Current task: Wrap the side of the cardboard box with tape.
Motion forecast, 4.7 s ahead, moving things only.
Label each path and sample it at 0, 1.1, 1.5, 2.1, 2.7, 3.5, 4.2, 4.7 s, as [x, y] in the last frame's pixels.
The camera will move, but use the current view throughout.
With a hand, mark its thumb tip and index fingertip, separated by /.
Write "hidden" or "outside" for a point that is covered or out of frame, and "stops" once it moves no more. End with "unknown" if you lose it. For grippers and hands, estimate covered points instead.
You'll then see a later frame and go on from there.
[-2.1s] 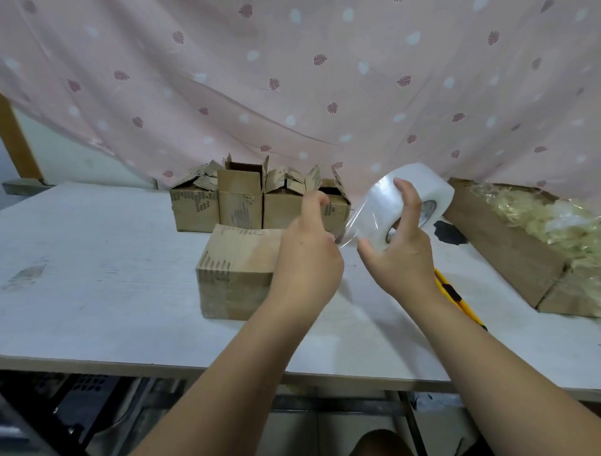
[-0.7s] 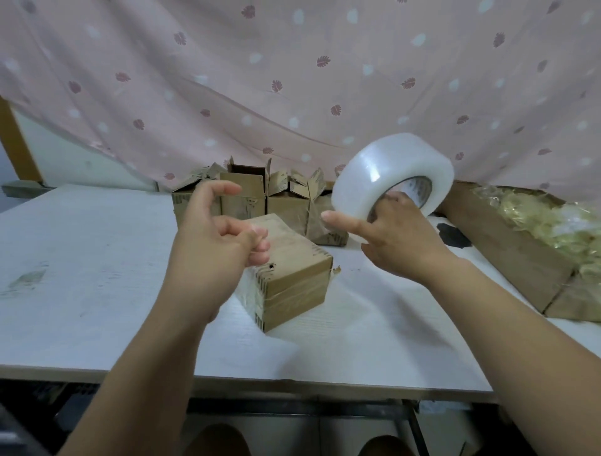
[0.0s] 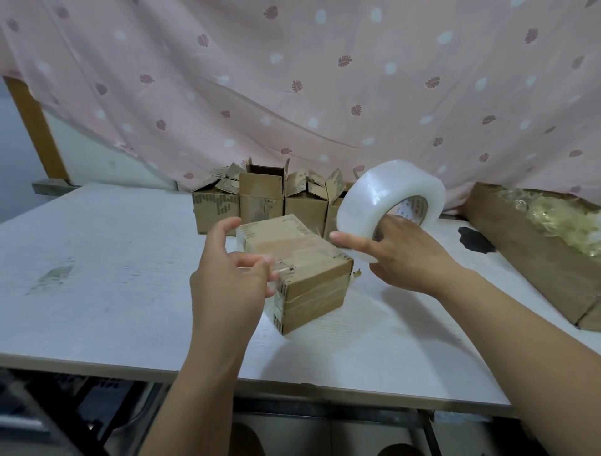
closed small cardboard box: [296, 273] [296, 273] [296, 273] [296, 273] [296, 273] [313, 253] [326, 262] [341, 274]
roll of clear tape: [392, 207] [386, 217] [385, 221] [384, 234] [389, 239] [391, 259] [387, 260] [378, 213]
left hand: [266, 253]/[243, 214] [270, 286]/[257, 247] [324, 263]/[294, 245] [308, 279]/[287, 251] [310, 272]/[288, 253] [371, 276]/[329, 225] [344, 266]/[338, 239] [310, 252]/[311, 230]
right hand: [381, 255]/[329, 225] [378, 264]/[331, 239] [374, 270]/[327, 241] [413, 218]/[460, 172] [374, 253]/[378, 254] [400, 263]/[434, 247] [399, 263]/[427, 247] [380, 220]/[403, 200]

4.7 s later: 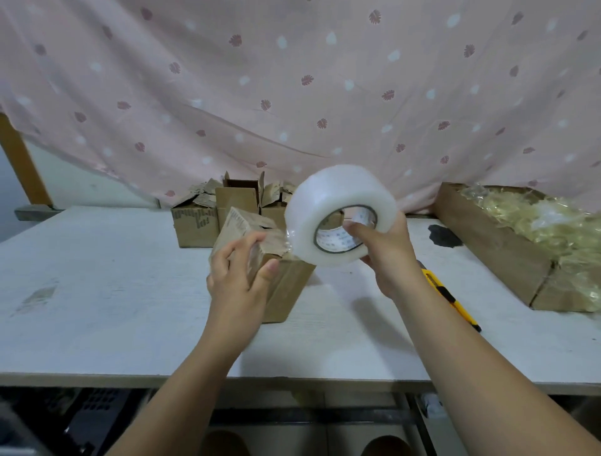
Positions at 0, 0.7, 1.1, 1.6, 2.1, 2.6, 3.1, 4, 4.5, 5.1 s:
closed small cardboard box: [268, 263] [259, 287] [248, 286] [247, 276] [253, 272] [266, 274] [263, 288] [270, 280] [266, 245] [241, 229]
roll of clear tape: [341, 216] [286, 210] [299, 209] [338, 225] [361, 267] [363, 267] [368, 269] [363, 255] [363, 258] [339, 243]
left hand: [276, 255]/[275, 234] [262, 264]/[256, 249] [252, 262]/[254, 261] [253, 263]/[252, 259] [257, 264]/[252, 261] [261, 262]/[268, 253] [292, 284]/[295, 255] [277, 252]/[275, 221] [265, 214]/[254, 185] [221, 188]/[210, 172]
right hand: [342, 222]/[363, 202] [288, 232]/[289, 224] [304, 212]/[306, 212] [342, 220]/[347, 226] [368, 257]/[382, 250] [344, 278]/[352, 258] [325, 302]/[338, 282] [343, 302]/[346, 285] [354, 314]/[352, 288] [312, 284]/[316, 263]

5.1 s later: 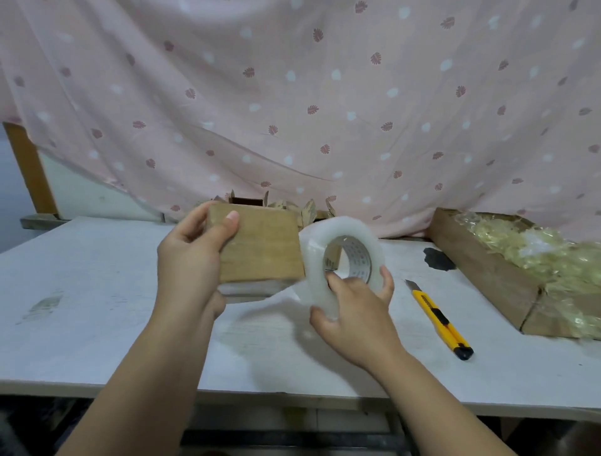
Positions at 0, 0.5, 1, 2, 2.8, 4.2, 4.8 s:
closed small cardboard box: [255, 249] [244, 240] [259, 257] [286, 250] [290, 258] [310, 289] [317, 309]
roll of clear tape: [340, 263] [315, 305] [313, 316] [346, 299] [362, 287] [371, 214] [365, 227]
left hand: [235, 210]/[227, 195] [220, 211]/[216, 203] [235, 223]/[225, 223] [294, 273]/[270, 207] [289, 272]/[293, 215] [338, 318]/[299, 254] [310, 288]/[296, 284]
right hand: [314, 301]/[317, 282] [288, 355]/[312, 347] [298, 362]/[298, 337] [335, 311]/[334, 306] [387, 272]/[372, 284] [414, 188]/[382, 198] [411, 196]/[381, 204]

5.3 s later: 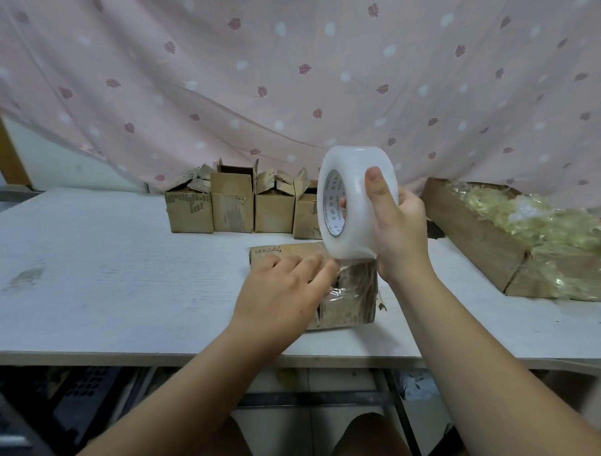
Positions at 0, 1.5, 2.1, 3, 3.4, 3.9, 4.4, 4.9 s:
closed small cardboard box: [324, 287] [308, 297] [312, 293] [306, 283] [303, 283] [305, 285] [297, 277] [300, 276]
roll of clear tape: [357, 202] [334, 211] [328, 210] [337, 190] [332, 190] [340, 186] [342, 165] [342, 178]
yellow utility knife: [432, 282] [432, 282] [432, 282] [432, 282] [432, 282] [432, 282] [432, 282] [418, 267]
left hand: [311, 283]/[319, 259] [366, 260]/[351, 242] [366, 258]/[341, 256] [344, 235]/[345, 209] [343, 227]/[338, 197] [350, 219]/[338, 200] [349, 204]/[352, 190] [346, 211]/[349, 199]
right hand: [365, 167]/[348, 192] [336, 275]/[360, 224] [345, 269]/[350, 258] [330, 268]/[329, 263] [330, 267]/[327, 264] [329, 268]/[324, 258] [329, 271]/[323, 261] [404, 262]/[413, 249]

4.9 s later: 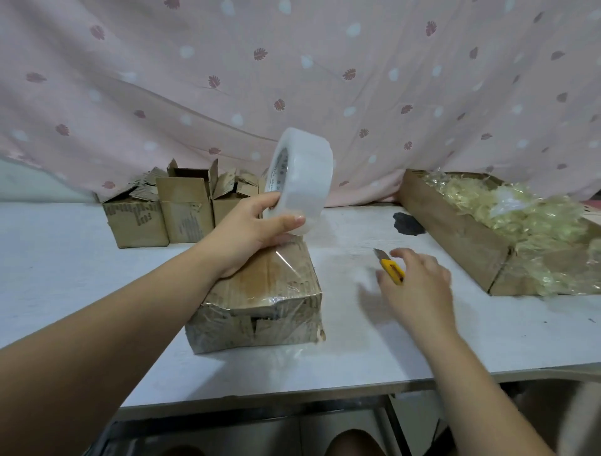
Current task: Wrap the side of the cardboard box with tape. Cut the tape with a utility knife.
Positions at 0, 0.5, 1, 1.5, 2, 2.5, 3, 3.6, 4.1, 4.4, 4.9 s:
roll of clear tape: [299, 179] [291, 183] [292, 182] [295, 183] [294, 183] [289, 184] [283, 182] [281, 183] [279, 183] [279, 183] [210, 174]
yellow utility knife: [394, 273] [397, 240] [356, 262] [335, 252] [348, 251] [352, 249] [390, 214] [356, 265] [342, 295] stops
left hand: [305, 219]/[310, 202] [295, 235]/[303, 207] [298, 226]/[303, 203] [299, 231]/[302, 206] [303, 231]/[303, 208] [295, 224]/[298, 200] [292, 215]/[293, 192] [289, 221]/[290, 193] [288, 217]/[290, 192] [287, 218]/[290, 193] [230, 216]/[224, 184]
right hand: [380, 268]/[389, 252] [403, 266]/[393, 254] [360, 275]/[349, 266] [345, 255]/[347, 253] [361, 255]/[360, 249] [371, 256]/[361, 251] [393, 232]/[391, 236] [360, 273]/[362, 263] [287, 303]/[278, 289] [265, 295]/[266, 265] [289, 271]/[281, 266]

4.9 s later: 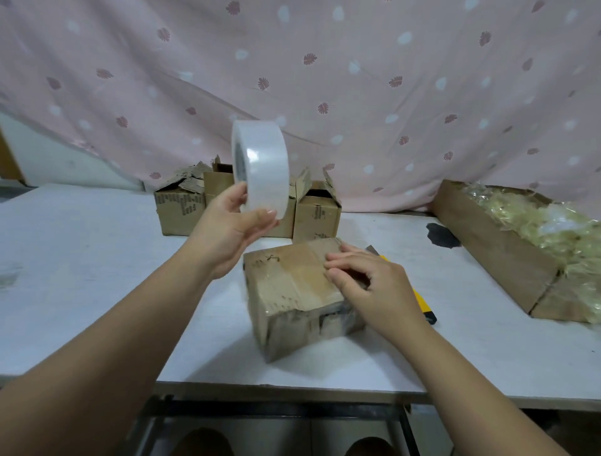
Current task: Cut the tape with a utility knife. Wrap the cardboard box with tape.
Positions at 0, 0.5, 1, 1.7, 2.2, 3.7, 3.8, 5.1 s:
closed small cardboard box: [302, 296] [310, 283] [309, 290] [301, 270] [295, 284] [308, 270] [308, 268] [314, 251]
roll of clear tape: [260, 171] [212, 209] [210, 235] [187, 234] [183, 236] [193, 248] stops
left hand: [276, 213]/[271, 182] [237, 248]/[231, 218] [236, 270]/[227, 237] [229, 259]/[213, 237] [231, 252]/[213, 230] [231, 283]/[218, 259] [232, 283]/[219, 258] [231, 284]/[223, 260]
right hand: [327, 271]/[320, 265] [260, 312]/[276, 261] [292, 339]/[346, 251] [342, 292]/[368, 254] [320, 307]/[358, 229] [323, 318]/[368, 244] [321, 317]/[367, 243] [361, 260]/[323, 282]

